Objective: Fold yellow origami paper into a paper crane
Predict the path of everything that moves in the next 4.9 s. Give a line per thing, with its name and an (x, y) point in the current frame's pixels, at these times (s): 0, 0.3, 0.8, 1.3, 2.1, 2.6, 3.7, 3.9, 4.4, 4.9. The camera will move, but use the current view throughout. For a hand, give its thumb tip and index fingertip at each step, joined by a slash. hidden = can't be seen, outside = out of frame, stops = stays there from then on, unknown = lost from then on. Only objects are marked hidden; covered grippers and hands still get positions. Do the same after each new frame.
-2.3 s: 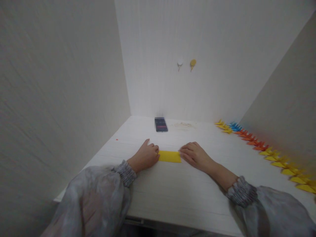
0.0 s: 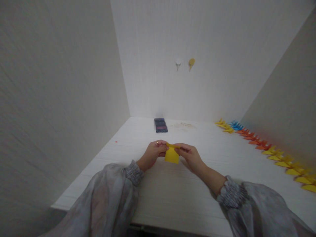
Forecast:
yellow origami paper: (172, 153) (174, 150) (172, 147) (174, 152) (176, 149) (176, 149) (177, 149) (176, 149) (176, 151) (177, 152)

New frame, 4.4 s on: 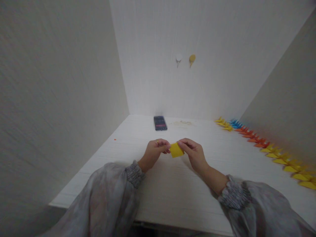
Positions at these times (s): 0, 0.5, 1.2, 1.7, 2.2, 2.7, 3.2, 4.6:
yellow origami paper: (176, 149) (177, 151) (174, 147) (171, 154) (171, 155) (161, 146) (170, 153) (175, 149)
left hand: (171, 145)/(170, 146) (172, 146)/(171, 147) (169, 144)/(168, 145) (172, 145)/(172, 146) (172, 146)/(172, 147) (162, 139)/(161, 140) (171, 145)/(171, 146) (169, 144)/(168, 138)
right hand: (180, 143)/(178, 145) (181, 142)/(179, 146) (178, 143)/(174, 146) (174, 147)/(171, 152) (175, 147)/(172, 152) (180, 149)/(179, 154) (174, 148)/(171, 152) (179, 144)/(177, 147)

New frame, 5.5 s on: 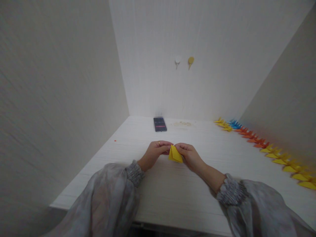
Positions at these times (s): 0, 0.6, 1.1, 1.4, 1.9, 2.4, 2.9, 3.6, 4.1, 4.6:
yellow origami paper: (175, 154) (169, 154) (170, 150) (169, 153) (168, 155) (168, 156) (168, 156) (169, 158) stops
left hand: (171, 147)/(173, 146) (167, 145)/(166, 148) (169, 146)/(170, 149) (169, 146)/(168, 151) (169, 146)/(167, 151) (170, 146)/(169, 150) (171, 146)/(170, 150) stops
right hand: (175, 147)/(173, 150) (171, 150)/(169, 146) (176, 147)/(172, 146) (176, 149)/(170, 146) (177, 153)/(170, 150) (178, 155)/(170, 152) (174, 149)/(173, 149) (173, 151)/(175, 153) stops

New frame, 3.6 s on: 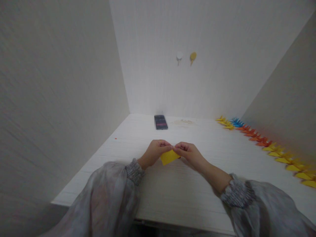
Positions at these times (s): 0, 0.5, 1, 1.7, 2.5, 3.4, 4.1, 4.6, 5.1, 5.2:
left hand: (173, 147)/(172, 148) (173, 147)/(171, 149) (173, 149)/(172, 150) (167, 145)/(166, 146) (170, 142)/(168, 145) (172, 145)/(171, 146) (171, 144)/(172, 148) (173, 147)/(173, 150) (170, 147)/(170, 149) (169, 146)/(169, 148)
right hand: (174, 149)/(176, 151) (174, 149)/(176, 152) (173, 150)/(175, 152) (180, 144)/(181, 150) (175, 146)/(176, 145) (176, 146)/(175, 146) (180, 141)/(179, 149) (175, 148)/(174, 151) (179, 147)/(178, 150) (181, 145)/(180, 147)

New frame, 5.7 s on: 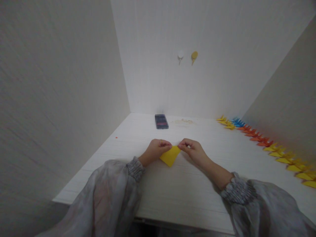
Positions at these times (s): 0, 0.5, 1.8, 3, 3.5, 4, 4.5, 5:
yellow origami paper: (170, 156) (179, 161) (176, 152) (172, 151) stops
left hand: (172, 147)/(173, 149) (176, 154)/(175, 155) (174, 146)/(170, 137) (171, 143)/(165, 135) stops
right hand: (179, 145)/(180, 149) (178, 143)/(179, 147) (177, 146)/(177, 147) (179, 147)/(176, 147) (180, 150)/(175, 147) (180, 152)/(172, 148) (182, 152)/(172, 148) (180, 150)/(173, 142)

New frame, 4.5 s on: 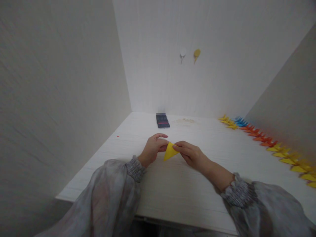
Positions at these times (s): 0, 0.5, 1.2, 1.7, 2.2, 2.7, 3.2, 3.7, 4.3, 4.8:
yellow origami paper: (170, 151) (171, 151) (171, 152) (171, 152) (172, 154) (171, 153) (165, 147) (172, 154) (173, 156) (172, 144)
left hand: (170, 142)/(167, 137) (171, 143)/(166, 136) (172, 143)/(168, 138) (172, 143)/(168, 139) (173, 147)/(169, 139) (172, 145)/(165, 137) (163, 140)/(156, 134) (174, 148)/(169, 140) (173, 147)/(168, 141) (169, 139)/(166, 136)
right hand: (181, 152)/(171, 148) (180, 150)/(173, 142) (174, 146)/(172, 148) (174, 147)/(173, 148) (174, 148)/(173, 150) (175, 148)/(173, 150) (183, 144)/(182, 148) (175, 148)/(175, 149) (177, 148)/(177, 151) (174, 144)/(174, 147)

